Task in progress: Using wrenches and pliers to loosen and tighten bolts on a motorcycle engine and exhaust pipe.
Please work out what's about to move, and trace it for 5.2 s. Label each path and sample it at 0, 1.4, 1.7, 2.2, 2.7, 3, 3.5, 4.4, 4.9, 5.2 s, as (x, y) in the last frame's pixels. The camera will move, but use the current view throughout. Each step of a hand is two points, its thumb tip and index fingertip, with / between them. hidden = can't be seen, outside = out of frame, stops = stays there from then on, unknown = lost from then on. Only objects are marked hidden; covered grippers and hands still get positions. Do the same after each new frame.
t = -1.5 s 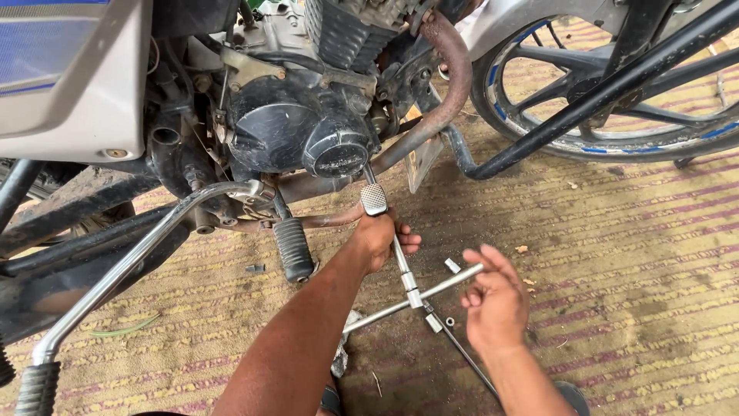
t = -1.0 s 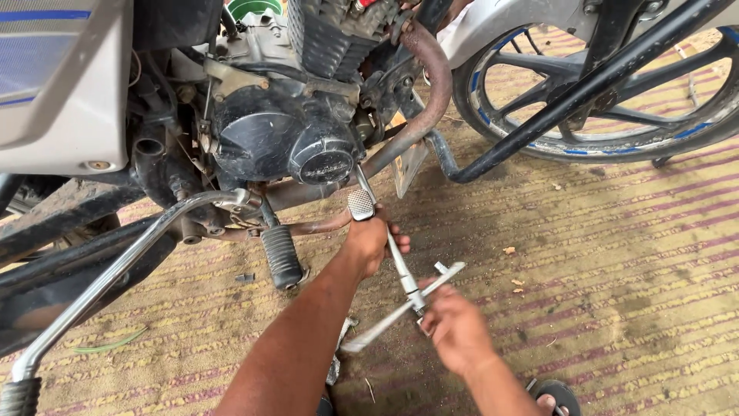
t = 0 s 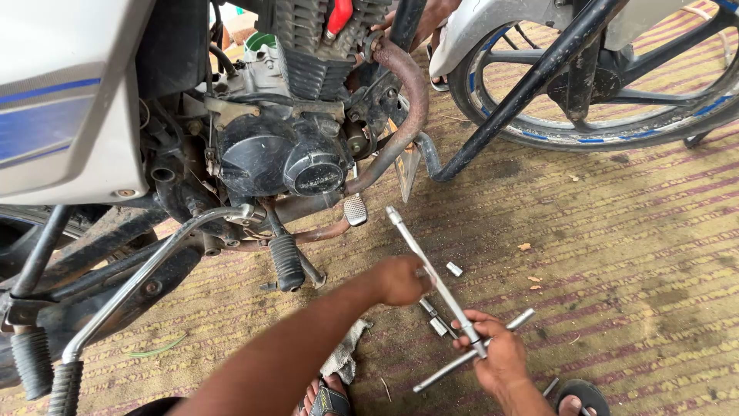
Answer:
silver T-handle socket wrench: (445, 292) (425, 223) stops
grey rag: (345, 351) (321, 357) (323, 329) (339, 186) (315, 193) (309, 183) (299, 190) (299, 198) (303, 196) (295, 201)
left hand: (433, 277)/(421, 270) (367, 207)/(363, 183) (374, 212)/(369, 180) (341, 202)/(353, 175) (333, 219)/(331, 196) (331, 221)/(330, 200) (329, 224)/(326, 209) (329, 234)/(329, 212) (331, 240)/(335, 215) (328, 243)/(332, 219)
right hand: (480, 322)/(463, 313) (325, 324)/(318, 315) (352, 312)/(350, 315) (387, 195)/(375, 180) (347, 187)/(344, 182) (341, 201)/(344, 191) (347, 196)/(346, 195) (342, 189)/(348, 188) (343, 184)/(354, 180) (340, 182)/(352, 177)

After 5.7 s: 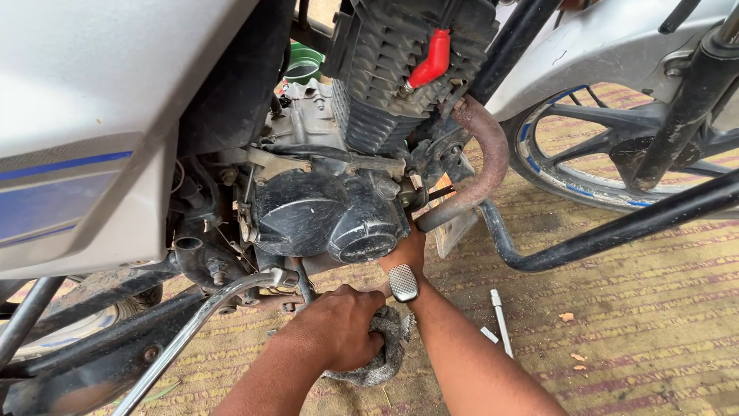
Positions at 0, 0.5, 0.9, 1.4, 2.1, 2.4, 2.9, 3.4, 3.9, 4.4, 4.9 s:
silver T-handle socket wrench: (505, 335) (505, 335) (505, 335) (505, 335) (505, 335) (505, 335) (505, 335) (505, 335) (505, 335) (518, 377) (523, 385)
grey rag: (382, 350) (399, 337) (413, 329) (413, 336) (459, 371) (511, 398) (519, 408) (530, 362) (474, 395) outside outside
left hand: (375, 344)/(375, 302) (377, 342)/(373, 304) (379, 342)/(376, 309) (381, 341)/(378, 308) (441, 325)/(408, 320) (475, 316)/(466, 348) (484, 328)/(457, 340) (487, 320)/(474, 329) (431, 331)/(410, 307) (452, 382)/(445, 349) (442, 411)/(439, 380)
right hand: (368, 229)/(381, 217) (366, 229)/(380, 216) (369, 221)/(382, 214) (387, 244)/(387, 244) (441, 346)/(430, 349) (462, 356)/(449, 365) (501, 356)/(490, 356) (495, 342)/(484, 355) (527, 374)/(525, 375) (505, 414)/(518, 401) (509, 413)/(517, 404)

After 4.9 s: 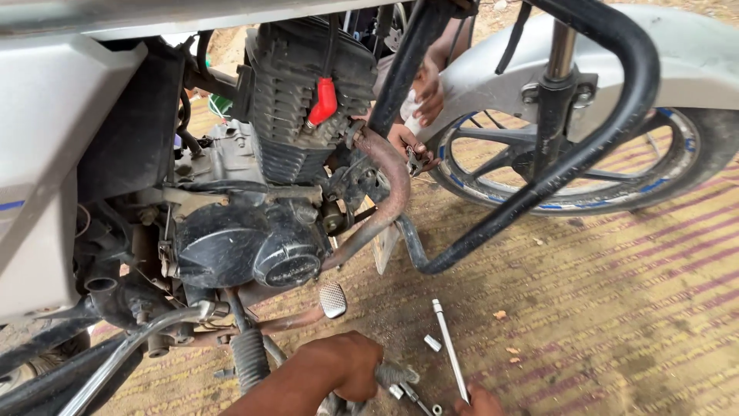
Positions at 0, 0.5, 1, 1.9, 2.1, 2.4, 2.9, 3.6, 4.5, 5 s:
silver T-handle socket wrench: (454, 362) (422, 337) (428, 291) (441, 288) (445, 274) (448, 274) (431, 280) (380, 306) (384, 320) (428, 372)
grey rag: (375, 387) outside stops
left hand: (368, 387)/(370, 364) (416, 290)/(403, 305) (410, 231)/(403, 237) (413, 218)/(399, 224) (422, 216)/(401, 220) (425, 214)/(400, 217) (410, 214)/(392, 221) (366, 242)/(354, 249) (384, 255)/(381, 270) (371, 335)/(354, 326)
right hand: (463, 399)/(470, 390) (444, 406)/(435, 382) (452, 332)/(444, 303) (509, 354)/(516, 314) (499, 309)/(503, 277) (581, 353)/(560, 319) (533, 376)/(517, 341) (401, 357)/(402, 330) (407, 388)/(417, 333) unknown

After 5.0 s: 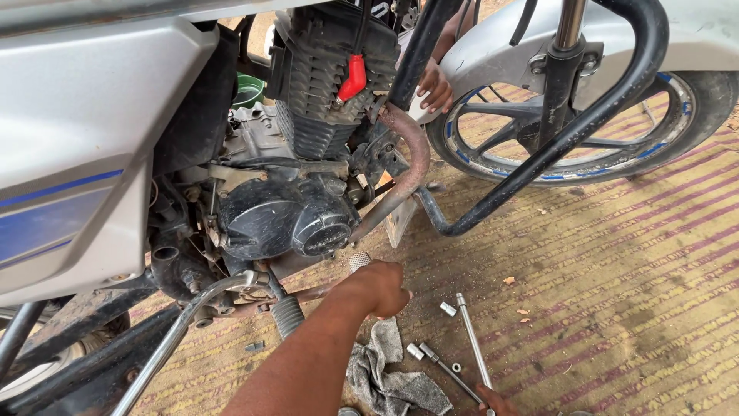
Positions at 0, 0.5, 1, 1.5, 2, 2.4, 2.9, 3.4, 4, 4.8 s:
silver T-handle socket wrench: (455, 334) (469, 363) (474, 354) (474, 354) (465, 368) (457, 353) (453, 251) hidden hidden hidden
grey rag: (390, 376) (390, 376) (390, 376) (391, 368) (404, 379) (351, 388) (336, 385) (335, 335) (364, 302) (487, 249)
thin dark T-handle wrench: (458, 380) (458, 380) (458, 380) (458, 380) (458, 380) (458, 380) (458, 380) (479, 385) (455, 271) hidden
left hand: (407, 296)/(389, 291) (400, 303)/(386, 293) (392, 312)/(382, 292) (414, 348)/(391, 319) (410, 369)/(403, 328) (379, 360)/(363, 326) (361, 354)/(350, 323) (346, 293)/(338, 290) (391, 261)/(376, 245) (487, 229)/(460, 219)

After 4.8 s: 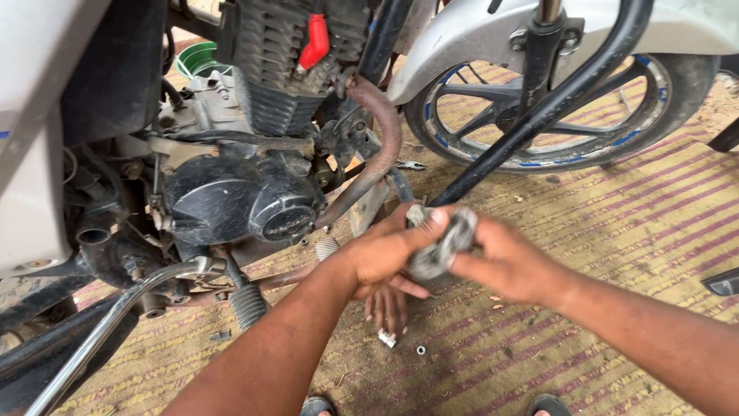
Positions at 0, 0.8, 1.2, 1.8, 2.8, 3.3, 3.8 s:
grey rag: (439, 243) (395, 236) (364, 231) (362, 231) (367, 212) (394, 225) (420, 371)
left hand: (442, 220)/(419, 209) (417, 222)/(399, 212) (369, 246)/(353, 208) (363, 255)/(349, 219) (367, 239)/(347, 193) (372, 243)/(351, 191) (261, 209)/(242, 174)
right hand: (449, 259)/(433, 222) (413, 273)/(400, 235) (446, 293)/(427, 259) (467, 275)/(454, 247) (432, 285)/(417, 249) (400, 237)/(389, 223) (429, 373)/(409, 367)

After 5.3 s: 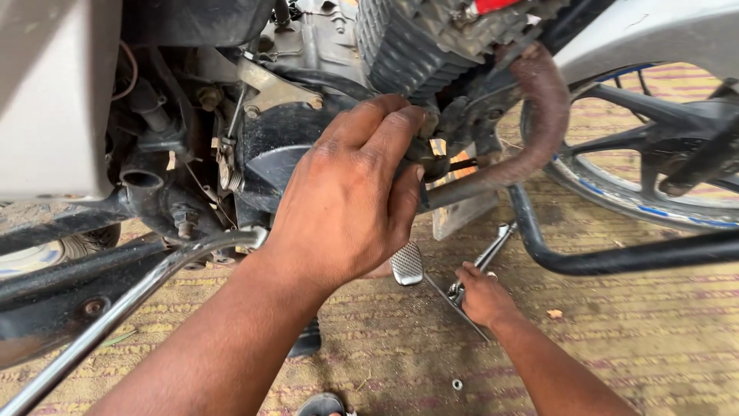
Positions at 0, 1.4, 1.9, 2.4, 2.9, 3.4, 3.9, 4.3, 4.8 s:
long ring spanner: (483, 260) outside (617, 186) (588, 170) (589, 159) (595, 153) (609, 147) (621, 133) (665, 99)
left hand: (409, 173)/(419, 111) (590, 346)/(554, 328) (535, 310)/(474, 283) (504, 310)/(482, 268) (562, 274)/(540, 258) (621, 165)/(567, 160) (634, 167)/(546, 150) (610, 190)/(550, 150) (612, 186)/(558, 107)
right hand: (469, 295)/(460, 271) (586, 365)/(580, 368) (595, 188)/(590, 195) (546, 161)/(538, 182) (550, 153)/(554, 176) (551, 186)/(545, 174) (574, 173)/(570, 176) (654, 167)/(643, 162) outside

